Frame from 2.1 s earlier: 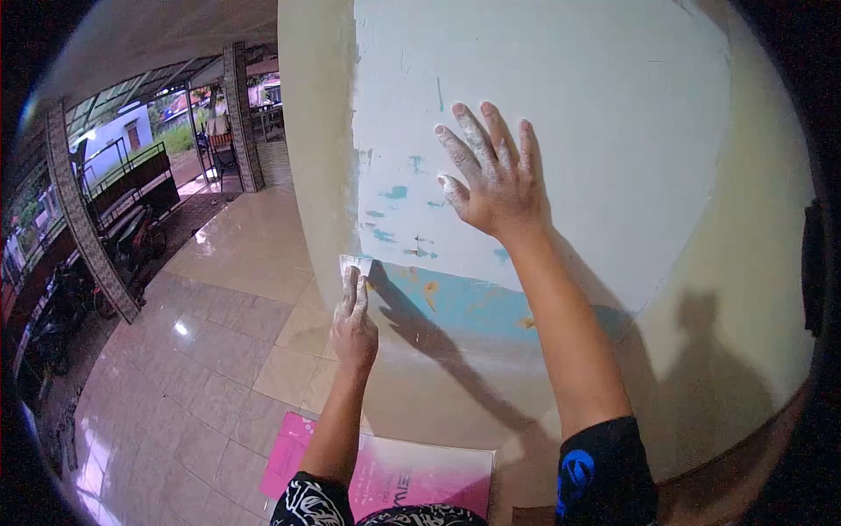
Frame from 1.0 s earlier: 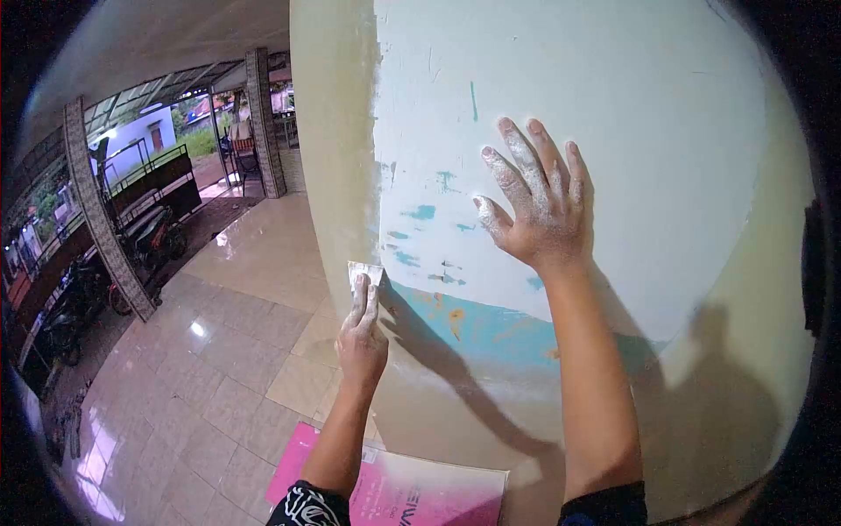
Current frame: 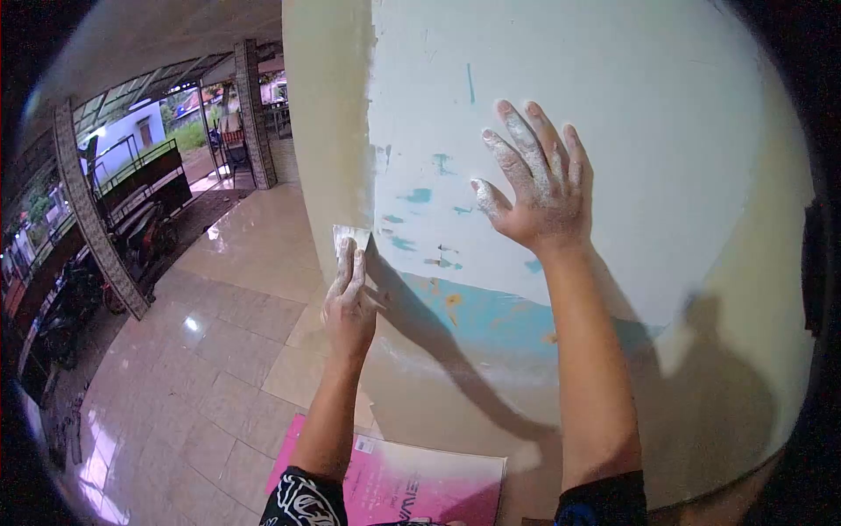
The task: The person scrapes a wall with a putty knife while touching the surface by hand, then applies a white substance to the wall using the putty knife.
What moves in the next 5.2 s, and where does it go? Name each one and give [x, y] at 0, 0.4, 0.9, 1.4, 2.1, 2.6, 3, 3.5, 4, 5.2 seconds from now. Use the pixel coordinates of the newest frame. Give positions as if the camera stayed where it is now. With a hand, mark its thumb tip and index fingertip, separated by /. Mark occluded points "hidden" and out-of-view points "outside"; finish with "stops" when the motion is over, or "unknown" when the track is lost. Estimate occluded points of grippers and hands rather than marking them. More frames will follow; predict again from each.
metal putty knife: [351, 243] [350, 243] [360, 279] [363, 264] [365, 267] [368, 271] [367, 270] [371, 279] [376, 276] [387, 277]
left hand: [362, 285]/[362, 248] [353, 288]/[357, 250] [361, 320]/[370, 283] [363, 305]/[374, 273] [364, 308]/[377, 276] [368, 313]/[380, 280] [367, 311]/[378, 277] [371, 318]/[382, 286] [372, 315]/[386, 283] [386, 314]/[396, 284]

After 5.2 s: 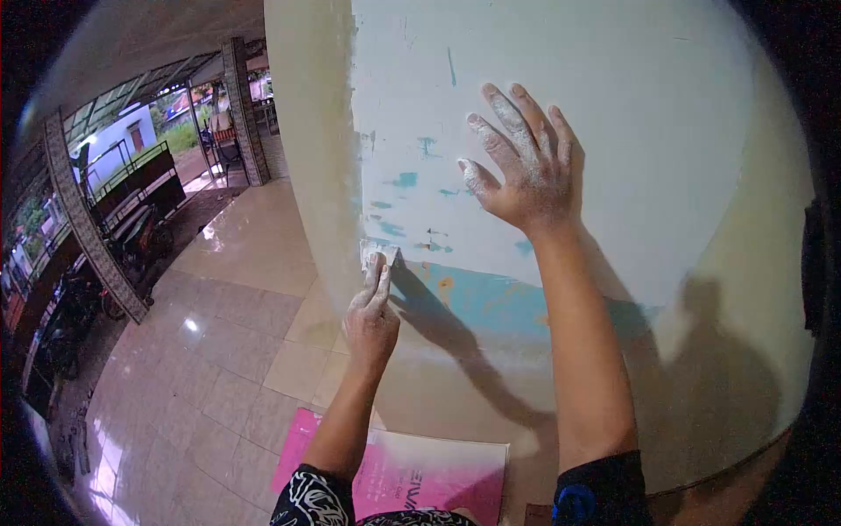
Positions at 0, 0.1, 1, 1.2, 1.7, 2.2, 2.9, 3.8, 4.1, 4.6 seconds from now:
metal putty knife: [378, 259] [379, 261] [349, 252] [350, 249] [349, 243] [346, 227] [346, 215] [343, 199] [344, 196] [347, 187]
left hand: [379, 297]/[388, 266] [380, 301]/[389, 269] [351, 291]/[358, 257] [355, 287]/[361, 253] [360, 282]/[361, 248] [362, 272]/[356, 235] [351, 261]/[357, 225] [344, 244]/[354, 207] [346, 242]/[356, 204] [345, 234]/[357, 196]

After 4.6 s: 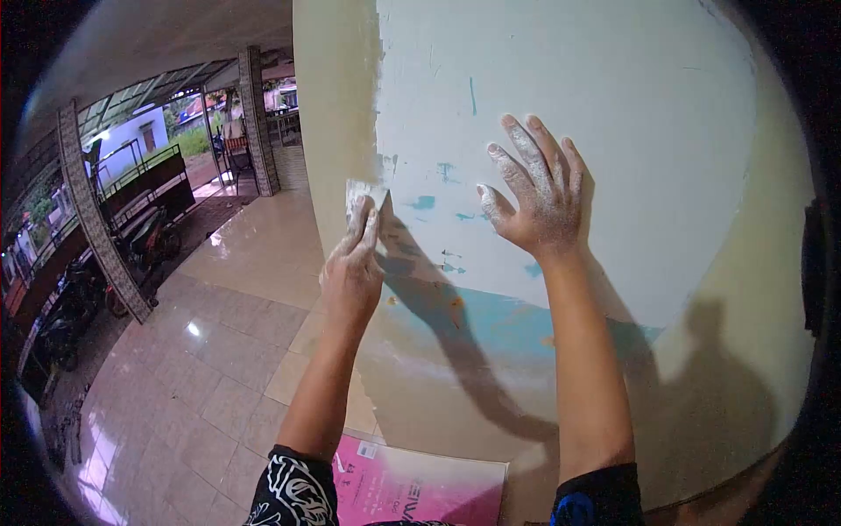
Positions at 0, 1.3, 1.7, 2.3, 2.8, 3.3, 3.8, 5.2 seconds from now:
metal putty knife: [367, 200] [365, 189] [369, 177] [363, 220] [364, 273] [365, 263] [364, 254] [363, 265]
left hand: [362, 245]/[376, 209] [361, 241]/[375, 201] [365, 232]/[376, 191] [363, 269]/[371, 230] [367, 310]/[375, 280] [365, 305]/[375, 272] [374, 298]/[374, 262] [358, 308]/[371, 275]
right hand: [490, 185]/[496, 155] [489, 194]/[495, 165] [488, 194]/[494, 163] [489, 189]/[496, 158] [489, 189]/[495, 158] [493, 198]/[496, 167] [490, 197]/[496, 167] [473, 264]/[483, 241]

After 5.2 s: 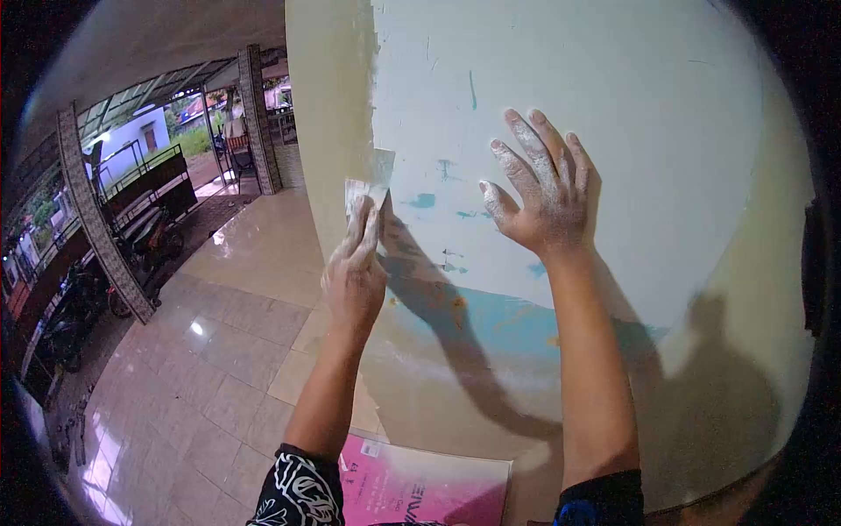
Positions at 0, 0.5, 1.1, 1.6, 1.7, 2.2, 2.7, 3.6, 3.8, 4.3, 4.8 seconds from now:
metal putty knife: [365, 199] [369, 267] [369, 260] [366, 260] [367, 260] [368, 257] [400, 268] [411, 269] [408, 278] [405, 249] [403, 272]
left hand: [360, 250]/[374, 209] [372, 307]/[380, 277] [376, 304]/[379, 270] [365, 303]/[378, 269] [364, 302]/[378, 269] [366, 301]/[380, 266] [397, 314]/[408, 282] [406, 313]/[419, 277] [406, 314]/[417, 281] [400, 295]/[414, 257] [405, 312]/[412, 279]
right hand: [491, 181]/[500, 153] [497, 179]/[501, 149] [493, 224]/[499, 195] [485, 259]/[491, 233] [482, 265]/[488, 240] [478, 278]/[485, 255] [480, 275]/[488, 250] [485, 267]/[488, 242] [488, 269]/[489, 243] [560, 266]/[560, 230] [559, 264]/[564, 232]

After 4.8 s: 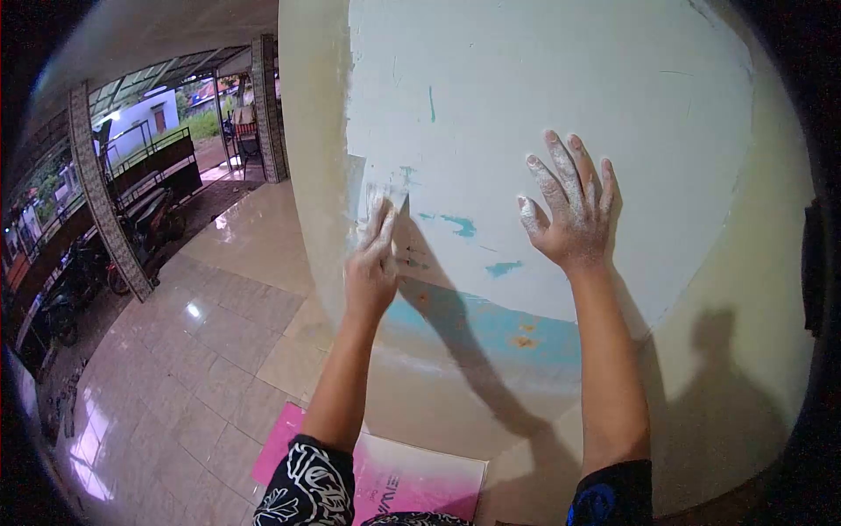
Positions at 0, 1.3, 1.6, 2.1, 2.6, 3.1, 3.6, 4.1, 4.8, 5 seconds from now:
metal putty knife: [385, 203] [390, 246] [393, 245] [400, 228] [412, 235] [419, 232] [428, 221] [433, 262] [437, 268] [450, 233]
left hand: [385, 244]/[393, 209] [384, 275]/[398, 247] [387, 278]/[401, 248] [398, 265]/[408, 231] [412, 270]/[421, 238] [415, 269]/[427, 237] [421, 264]/[436, 231] [427, 294]/[440, 266] [432, 300]/[448, 272] [441, 280]/[458, 246]
right hand: [533, 196]/[534, 162] [535, 190]/[539, 161] [535, 186]/[540, 155] [532, 184]/[538, 156] [532, 179]/[538, 152] [530, 181]/[535, 154] [531, 178]/[537, 151] stops

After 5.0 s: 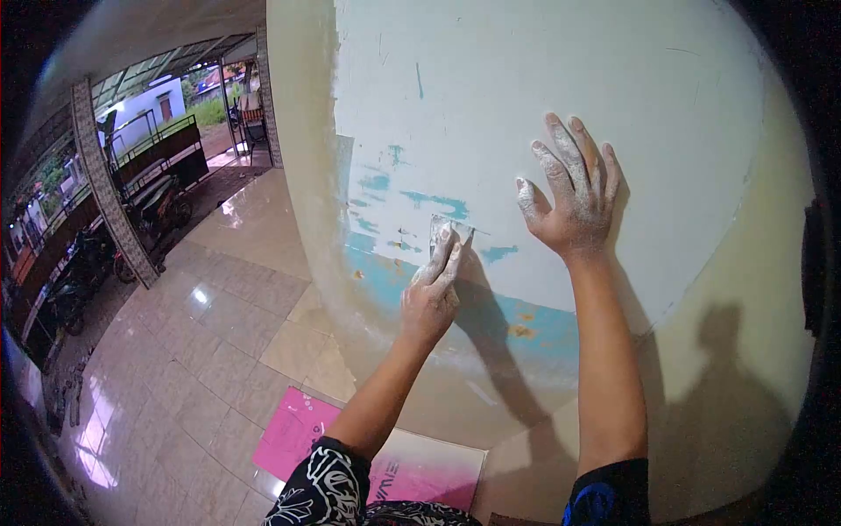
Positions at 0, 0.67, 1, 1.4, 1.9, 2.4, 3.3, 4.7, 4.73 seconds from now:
metal putty knife: [451, 234] [457, 249] [451, 259] [439, 248] [422, 257] [407, 251] [409, 253] [405, 227] [406, 223]
left hand: [441, 281]/[458, 247] [447, 291]/[465, 260] [440, 298]/[457, 270] [429, 290]/[445, 262] [415, 291]/[429, 264] [400, 285]/[413, 258] [399, 294]/[412, 264] [398, 265]/[414, 234] [399, 261]/[414, 230]

